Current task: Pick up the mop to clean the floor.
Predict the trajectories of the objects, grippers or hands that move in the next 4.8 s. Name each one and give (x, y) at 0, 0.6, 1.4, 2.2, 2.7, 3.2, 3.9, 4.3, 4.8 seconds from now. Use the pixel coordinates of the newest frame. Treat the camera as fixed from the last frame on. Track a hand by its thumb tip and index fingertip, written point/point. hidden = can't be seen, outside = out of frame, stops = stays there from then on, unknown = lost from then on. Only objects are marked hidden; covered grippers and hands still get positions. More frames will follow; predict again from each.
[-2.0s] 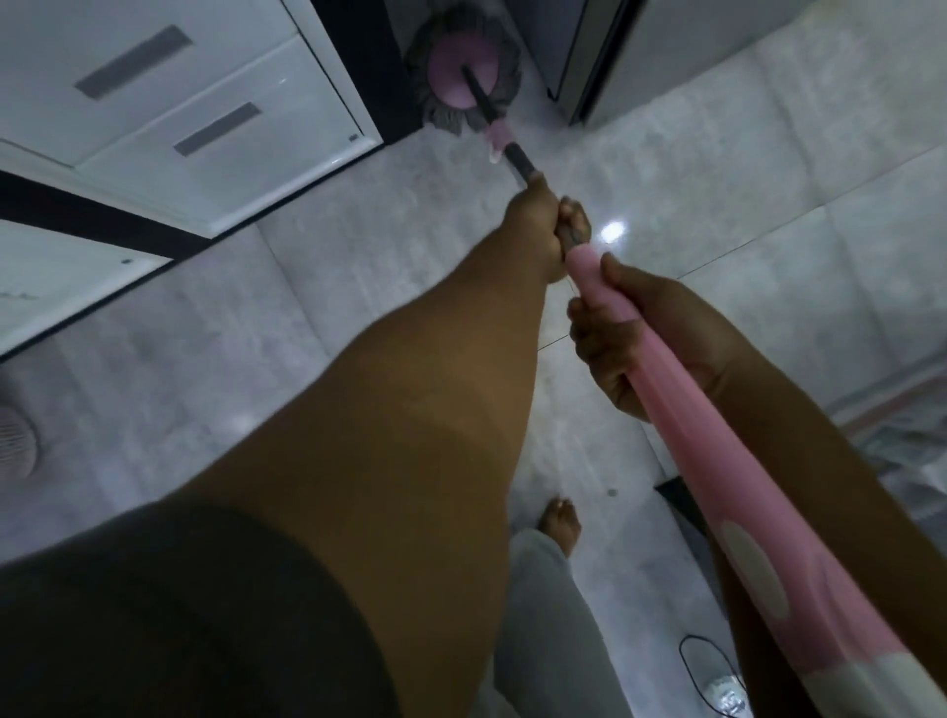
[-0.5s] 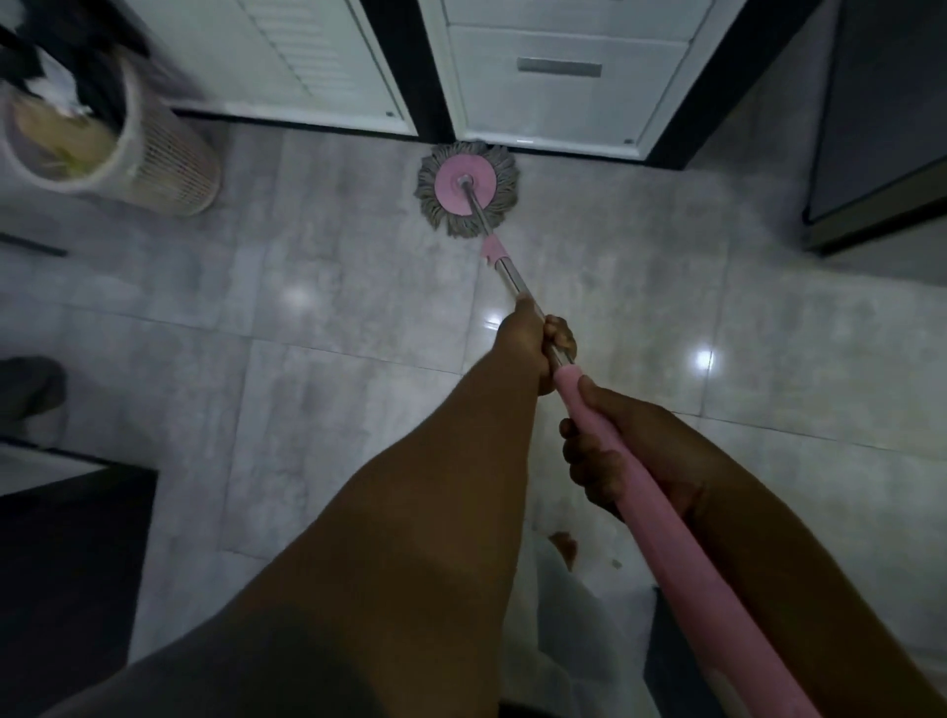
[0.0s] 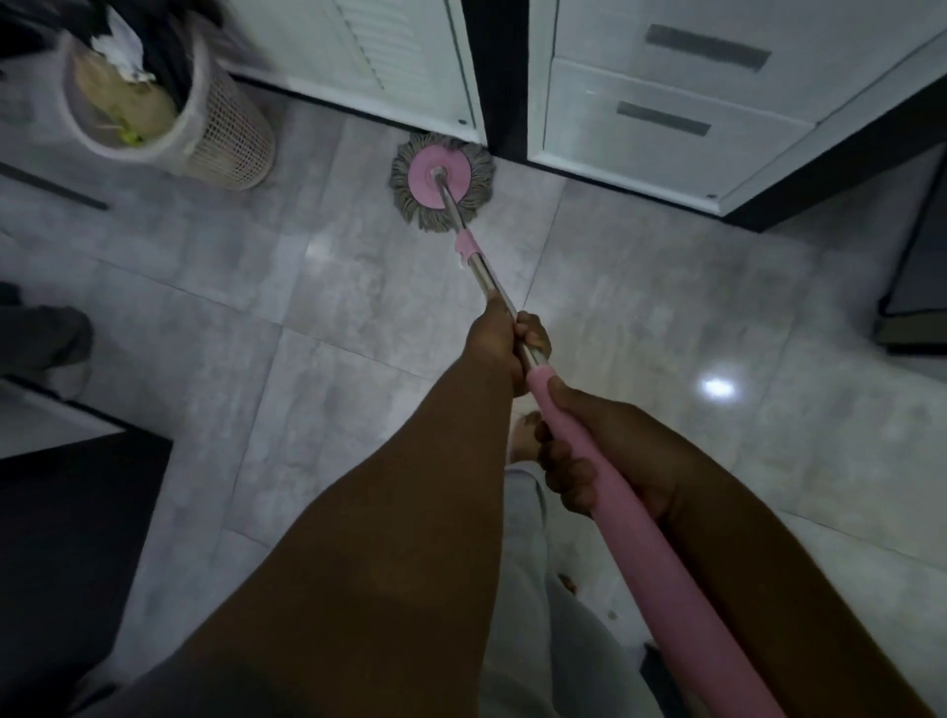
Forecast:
pink spin mop: (540, 379) (495, 282) (863, 507) (554, 334) (939, 574) (863, 563) (469, 442) (651, 559) outside
left hand: (509, 289)/(527, 317) (452, 222)/(474, 243) (718, 397)/(769, 431) (493, 289)/(516, 299) (776, 475)/(815, 492) (702, 472)/(748, 490) (405, 397)/(430, 409) (546, 487)/(583, 503) (723, 634)/(774, 662)
right hand: (541, 386)/(537, 437) (489, 280)/(501, 320) (938, 547)/outside (562, 348)/(584, 383) outside (943, 634)/outside (466, 467)/(498, 502) (675, 611)/(723, 660) outside

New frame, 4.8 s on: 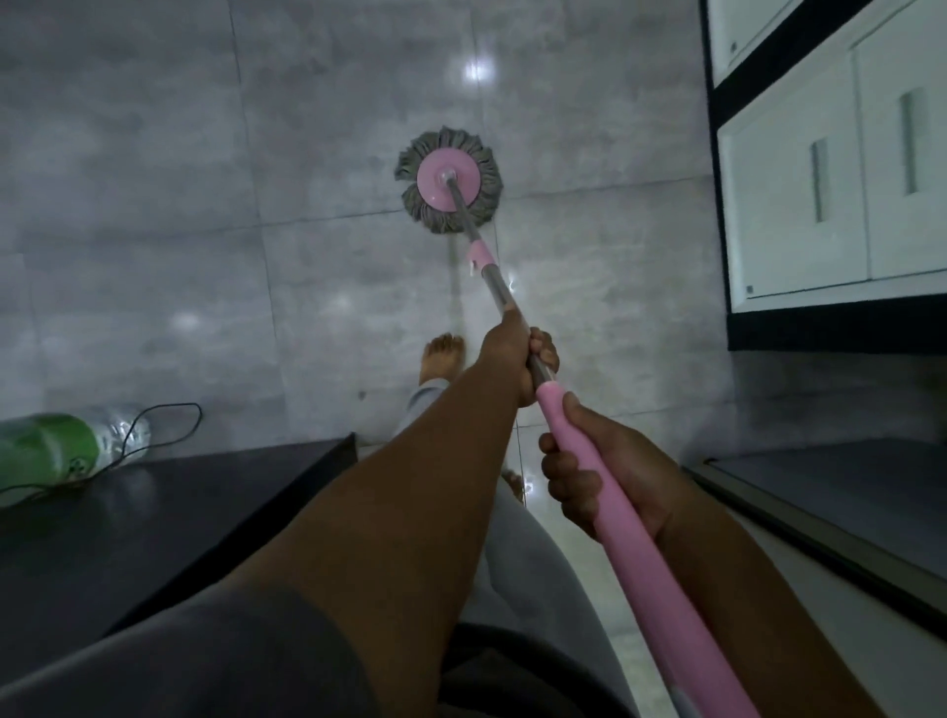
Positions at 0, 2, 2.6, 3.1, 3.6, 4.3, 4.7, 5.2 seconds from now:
pink spin mop: (549, 392) (428, 284) (300, 63) (380, 273) (553, 553) (417, 285) (382, 252) (434, 526)
left hand: (524, 305)/(537, 332) (395, 220)/(413, 241) unknown
right hand: (554, 394)/(542, 447) (417, 271)/(420, 318) (298, 59)/(298, 87) (365, 270)/(375, 311) (558, 580)/(559, 632) (407, 279)/(406, 321) (369, 247)/(372, 286) (424, 553)/(432, 595)

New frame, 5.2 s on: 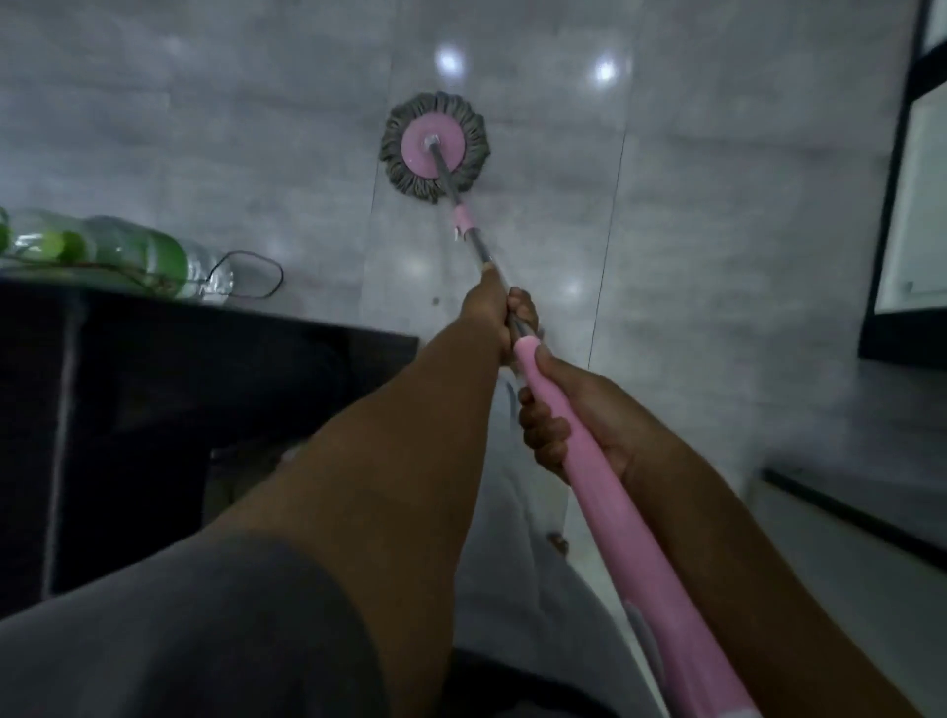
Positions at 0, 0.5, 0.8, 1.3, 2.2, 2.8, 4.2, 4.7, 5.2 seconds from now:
pink spin mop: (527, 349) (537, 517) (487, 381) (465, 294) outside (546, 366) (647, 597) (625, 455) (500, 627)
left hand: (503, 260)/(516, 293) (504, 399)/(520, 444) (461, 295)/(477, 326) (446, 222)/(456, 251) (582, 573)/(594, 634) (536, 278)/(539, 314) (643, 473)/(649, 509) (621, 358)/(628, 390) (487, 491)/(498, 541)
right hand: (525, 343)/(519, 395) (541, 542)/(530, 597) (488, 383)/(478, 433) (462, 291)/(455, 336) outside (552, 377)/(532, 424) (680, 646)/(642, 680) (640, 480)/(615, 525) (496, 684)/outside

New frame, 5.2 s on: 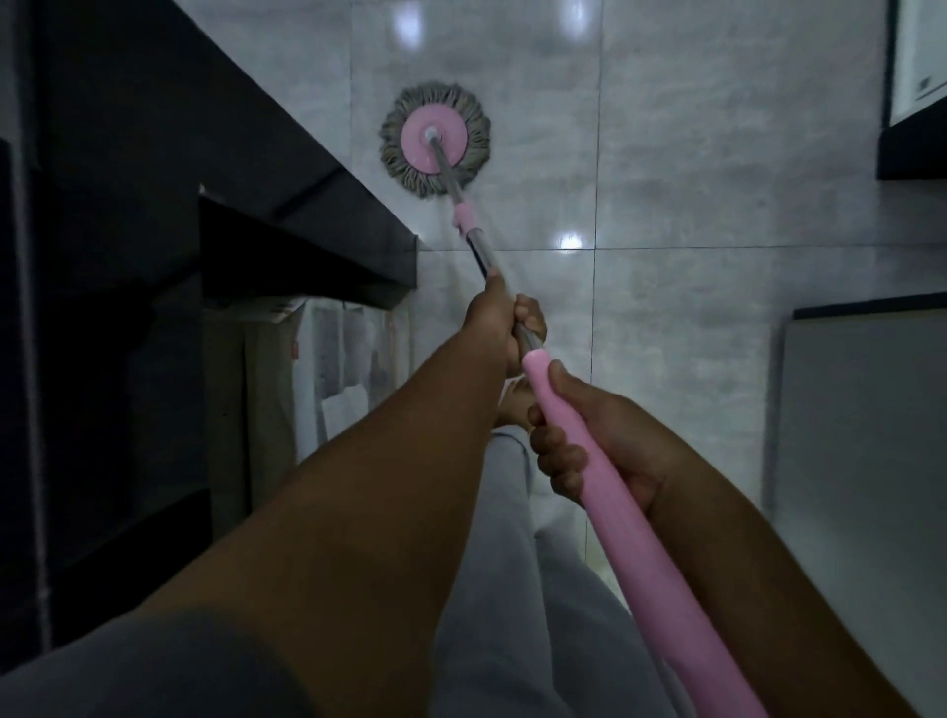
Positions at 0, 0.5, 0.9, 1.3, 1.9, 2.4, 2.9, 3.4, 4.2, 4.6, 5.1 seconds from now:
pink spin mop: (536, 363) (613, 559) (664, 666) (562, 389) (587, 430) outside outside (689, 496) outside outside (587, 690)
left hand: (504, 265)/(523, 302) (567, 428)/(588, 481) (618, 499)/(639, 557) (533, 296)/(547, 330) (555, 335)/(571, 370) (678, 662)/outside (684, 595)/(699, 651) (596, 572)/(602, 561) outside outside (564, 558)/(575, 606)
right hand: (538, 365)/(528, 422) (628, 600)/(620, 655) outside (565, 405)/(556, 457) (604, 459)/(592, 511) outside outside (731, 563)/(713, 618) outside outside outside

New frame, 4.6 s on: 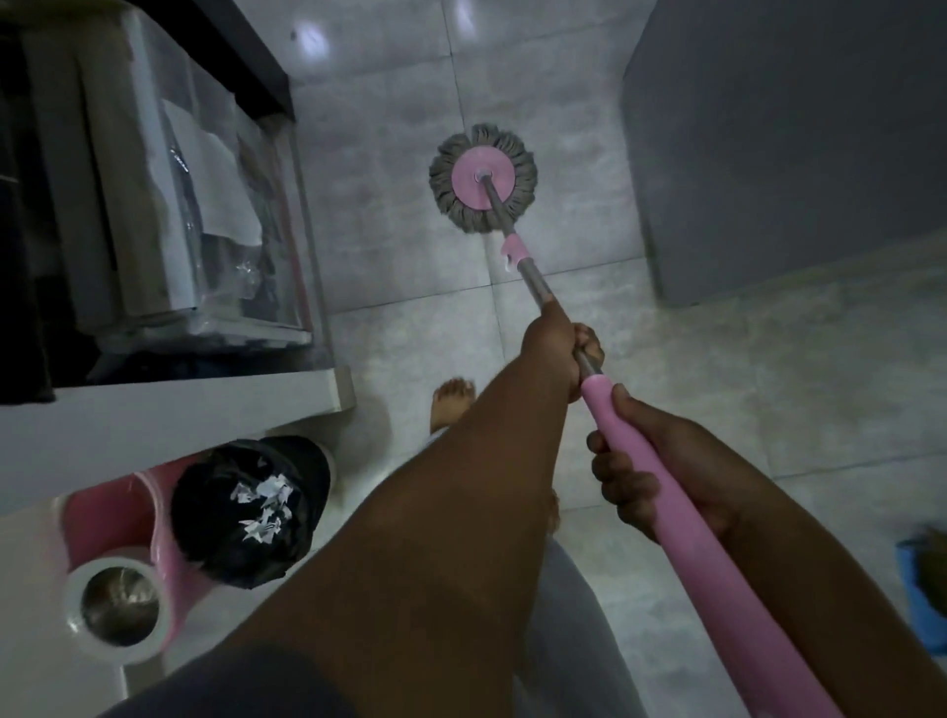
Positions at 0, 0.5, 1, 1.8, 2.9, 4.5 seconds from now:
pink spin mop: (596, 388) (403, 171) (385, 267) (481, 590) (386, 503) (449, 421)
left hand: (562, 296)/(578, 326) (387, 121)/(396, 140) (371, 207)/(380, 227) (443, 471)/(461, 513) (391, 402)/(392, 437) (449, 352)/(445, 377)
right hand: (605, 390)/(593, 448) (384, 146)/(381, 188) (361, 253)/(362, 296) (470, 635)/(476, 685) (368, 529)/(348, 576) (446, 444)/(428, 468)

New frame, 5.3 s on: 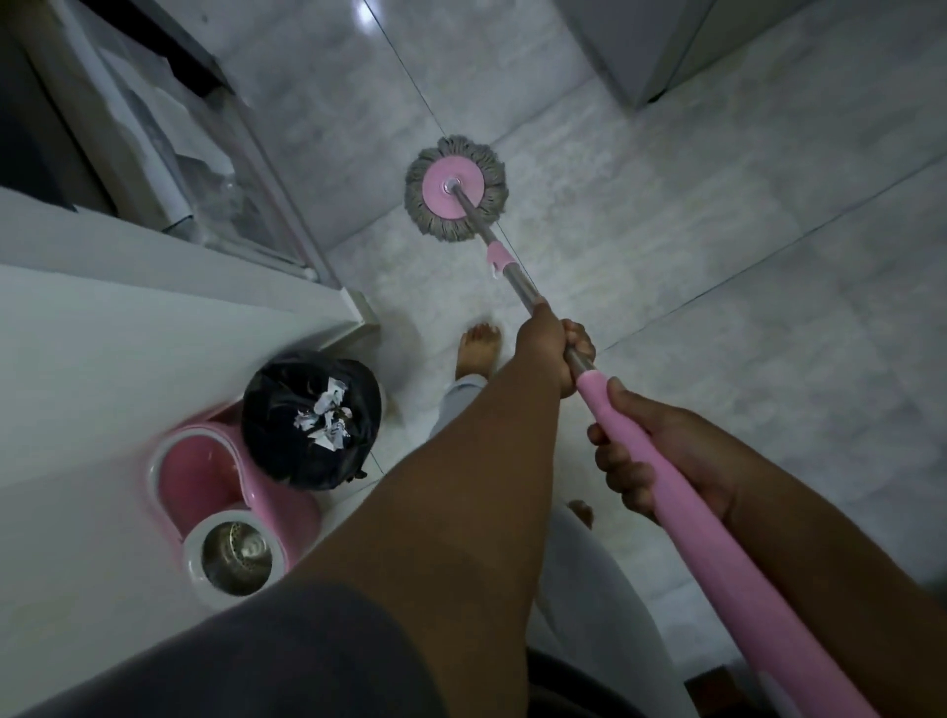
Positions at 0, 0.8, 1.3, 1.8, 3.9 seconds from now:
pink spin mop: (592, 385) (434, 54) (555, 286) (632, 479) (582, 61)
left hand: (552, 299)/(568, 325) (417, 24)/(424, 31) (503, 222)/(523, 245) (549, 392)/(578, 418) (561, 226)/(560, 235)
right hand: (602, 381)/(593, 442) (427, 18)/(423, 54) (557, 270)/(573, 326) (657, 502)/(674, 564) (601, 5)/(595, 47)

